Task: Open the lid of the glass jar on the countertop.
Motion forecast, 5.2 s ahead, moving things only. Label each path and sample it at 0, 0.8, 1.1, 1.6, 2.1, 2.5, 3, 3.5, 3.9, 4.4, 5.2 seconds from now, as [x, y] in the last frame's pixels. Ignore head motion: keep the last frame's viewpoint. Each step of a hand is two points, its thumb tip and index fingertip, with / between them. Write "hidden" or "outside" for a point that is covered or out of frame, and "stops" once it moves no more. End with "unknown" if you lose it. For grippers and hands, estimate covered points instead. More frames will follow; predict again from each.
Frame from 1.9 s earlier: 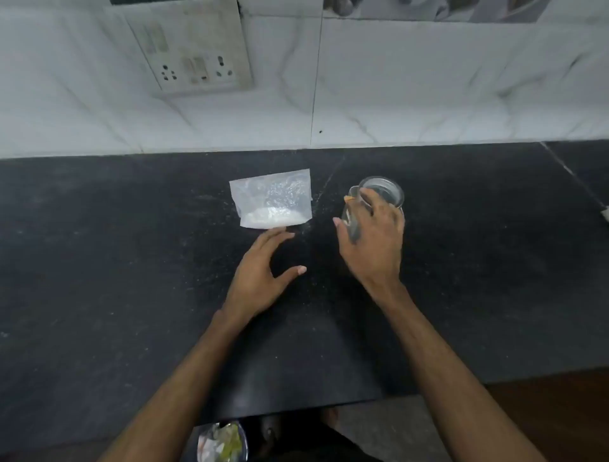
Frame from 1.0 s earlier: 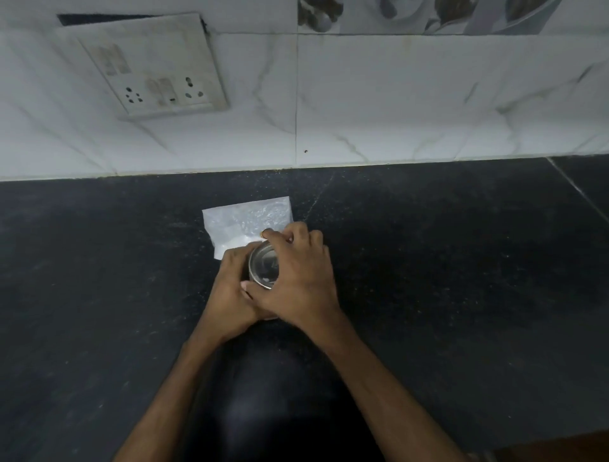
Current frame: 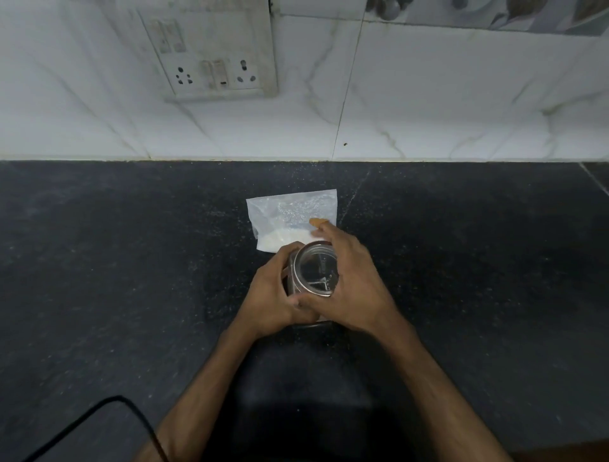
right hand: [288, 297]/[313, 222] [287, 278]/[304, 234] [285, 290]/[299, 235] [298, 289]/[303, 251] [292, 286]/[304, 242] [293, 283]/[309, 243] [296, 295]/[300, 237] [285, 290]/[317, 223] [288, 285]/[318, 222] [289, 280]/[320, 223] [292, 287]/[316, 229]

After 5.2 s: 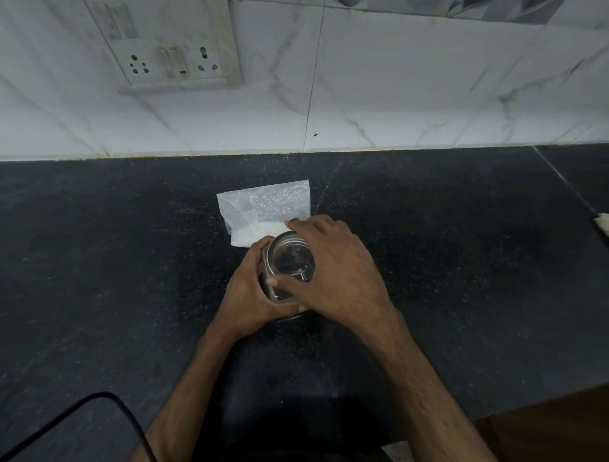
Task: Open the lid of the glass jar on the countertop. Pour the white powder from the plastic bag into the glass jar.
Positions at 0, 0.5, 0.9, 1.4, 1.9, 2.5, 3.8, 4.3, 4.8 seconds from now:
clear square glass jar: [286, 273] [288, 281] [279, 285] [281, 289] [297, 275] [296, 272] [294, 264] stops
round metal-rimmed jar lid: [290, 257] [291, 257] [283, 261] [284, 270] [311, 218] [356, 253] stops
plastic zip bag of white powder: [265, 211] [265, 211] [265, 211] [265, 211] [265, 211] [265, 211] [265, 205] [261, 192] [207, 149]
left hand: [309, 306]/[283, 238] [310, 308]/[284, 238] [311, 309]/[283, 237] [309, 310]/[285, 248] [309, 308]/[282, 239] [308, 305]/[282, 241] [223, 161]/[230, 164] [216, 169]/[214, 153] [210, 110]/[219, 94]
right hand: [267, 278]/[288, 219] [265, 277]/[288, 214] [276, 269]/[274, 228] [283, 279]/[254, 245] [313, 257]/[270, 182] [342, 275]/[363, 272] [295, 162]/[307, 149] [293, 160]/[305, 127] [237, 115]/[229, 83]

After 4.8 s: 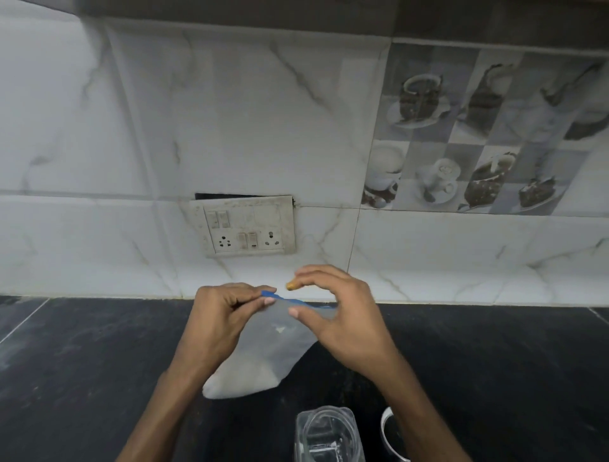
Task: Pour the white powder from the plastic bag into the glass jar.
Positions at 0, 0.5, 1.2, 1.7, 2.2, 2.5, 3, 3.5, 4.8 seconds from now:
plastic zip bag of white powder: [267, 345] [264, 349] [266, 344] [289, 336] [272, 350] [246, 342] [266, 347] [273, 339] [306, 342]
left hand: [272, 301]/[280, 292] [256, 292]/[261, 273] [231, 290]/[233, 278] [248, 313]/[241, 298] [271, 294]/[273, 289] [262, 288]/[262, 282] [255, 296]/[257, 291] [246, 302]/[247, 289] [258, 335]/[260, 321]
right hand: [291, 310]/[289, 289] [267, 294]/[272, 287] [342, 299]/[348, 297] [308, 268]/[314, 267] [328, 291]/[331, 278] [323, 353]/[322, 329] [319, 347]/[315, 340] [342, 336]/[337, 332] [379, 322]/[383, 310]

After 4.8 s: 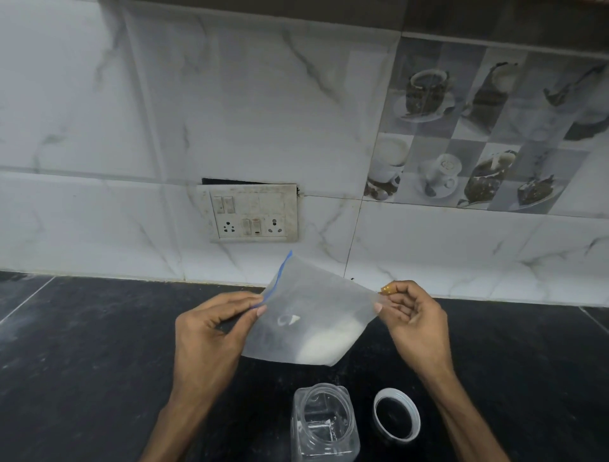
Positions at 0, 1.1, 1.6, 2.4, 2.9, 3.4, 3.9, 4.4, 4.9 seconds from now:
plastic zip bag of white powder: [309, 315] [321, 318] [339, 322] [346, 316] [405, 350] [411, 388] [396, 381] [391, 371] [389, 376]
left hand: [262, 311]/[265, 297] [268, 323]/[273, 310] [283, 331]/[291, 322] [295, 317]/[297, 303] [342, 355]/[346, 341] [337, 394]/[338, 374] [321, 398]/[326, 380] [321, 401]/[329, 411] [329, 414]/[340, 376]
right hand: [376, 306]/[381, 294] [386, 292]/[399, 281] [405, 297]/[418, 288] [413, 291]/[424, 292] [496, 317]/[506, 335] [502, 356]/[517, 373] [488, 339]/[501, 366] [466, 329]/[479, 349] [464, 329]/[473, 322]

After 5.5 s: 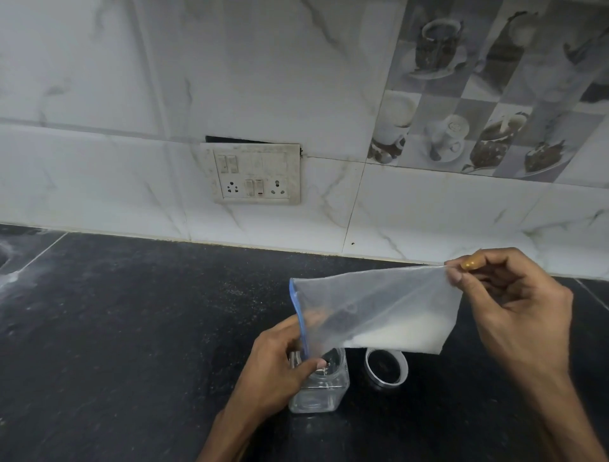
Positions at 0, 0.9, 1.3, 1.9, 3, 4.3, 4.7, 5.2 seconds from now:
left hand: [327, 359]/[332, 312] [319, 358]/[325, 312] [318, 356]/[320, 310] [321, 359]/[325, 314] [320, 360]/[323, 324] [314, 357]/[316, 318] stops
right hand: [449, 273]/[457, 264] [434, 307]/[442, 276] [430, 297]/[449, 261] [430, 291]/[454, 257] [443, 303]/[436, 293] [436, 309]/[449, 268] [430, 307]/[443, 269] [434, 306]/[448, 267]

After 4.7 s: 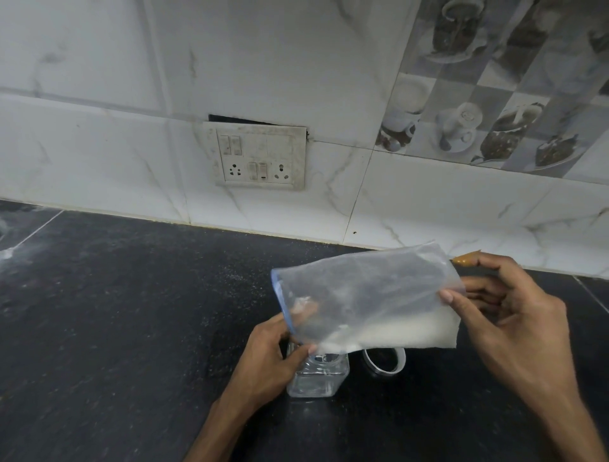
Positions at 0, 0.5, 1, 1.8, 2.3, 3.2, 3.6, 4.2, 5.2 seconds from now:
left hand: [315, 344]/[317, 302] [316, 343]/[318, 306] [315, 343]/[318, 308] [315, 343]/[318, 307] [315, 344]/[317, 309] [318, 345]/[325, 315] [317, 345]/[327, 314] [317, 346]/[322, 311] [316, 345]/[322, 313]
right hand: [439, 298]/[456, 260] [442, 297]/[460, 259] [442, 293]/[462, 258] [444, 295]/[466, 263] [445, 296]/[470, 264] [445, 292]/[469, 269] [448, 288]/[473, 261] [446, 288]/[470, 262] [440, 285]/[462, 262]

